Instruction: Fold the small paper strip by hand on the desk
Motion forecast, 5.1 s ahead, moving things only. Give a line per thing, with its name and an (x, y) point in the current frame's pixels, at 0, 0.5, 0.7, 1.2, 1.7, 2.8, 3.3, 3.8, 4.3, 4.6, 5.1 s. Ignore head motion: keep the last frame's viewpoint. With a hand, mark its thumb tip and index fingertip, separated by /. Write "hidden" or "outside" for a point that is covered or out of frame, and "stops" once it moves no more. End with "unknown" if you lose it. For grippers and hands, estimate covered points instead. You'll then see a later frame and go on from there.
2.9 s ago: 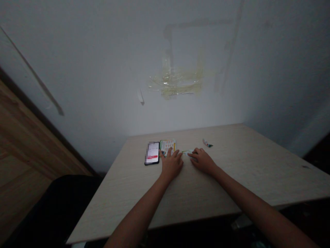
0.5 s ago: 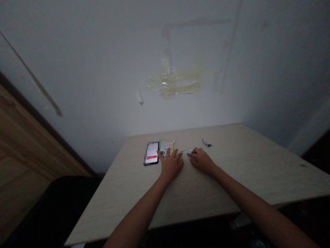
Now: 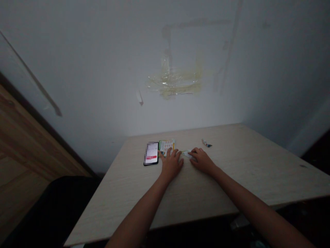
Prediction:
left hand: (183, 160)/(183, 153) (183, 160)/(183, 154) (183, 160)/(183, 154) (183, 160)/(181, 154) (184, 160)/(183, 154) (182, 161)/(184, 155) (179, 158)/(180, 153) (180, 160)/(181, 161) (181, 161)/(182, 157) stops
right hand: (191, 159)/(188, 154) (194, 156)/(189, 153) (198, 153)/(193, 152) (195, 157)/(190, 156) stops

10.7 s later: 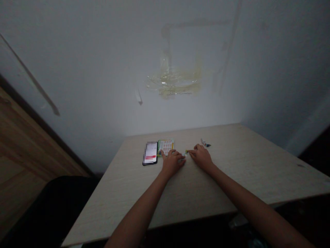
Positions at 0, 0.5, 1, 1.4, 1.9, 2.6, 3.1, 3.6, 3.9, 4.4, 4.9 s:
right hand: (190, 153)/(188, 151) (190, 154)/(188, 154) (187, 155)/(189, 155) (189, 155)/(188, 157) (189, 161)/(187, 162) (189, 163)/(187, 165) (191, 158)/(188, 158) (191, 154)/(189, 154) (191, 153)/(189, 152) stops

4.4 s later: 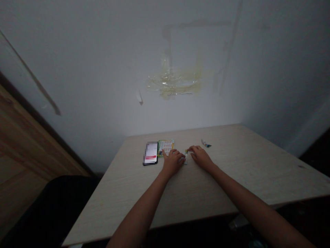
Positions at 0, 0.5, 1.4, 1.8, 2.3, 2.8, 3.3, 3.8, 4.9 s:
right hand: (192, 154)/(189, 150) (193, 154)/(190, 151) (192, 156)/(189, 156) (192, 155)/(189, 155) (192, 153)/(189, 152) (192, 153)/(189, 150) (191, 155)/(188, 154) (190, 155)/(187, 155) (190, 162)/(188, 163)

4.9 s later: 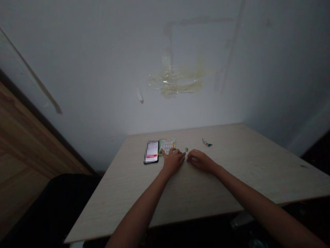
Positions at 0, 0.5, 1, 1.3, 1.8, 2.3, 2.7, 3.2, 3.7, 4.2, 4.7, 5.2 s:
right hand: (191, 161)/(189, 162) (192, 157)/(190, 157) (191, 156)/(189, 156) (192, 153)/(189, 152) (191, 154)/(188, 148) (189, 155)/(187, 149) (189, 155)/(188, 153) (189, 149)/(189, 150) (188, 152)/(186, 152) (188, 152)/(186, 152) stops

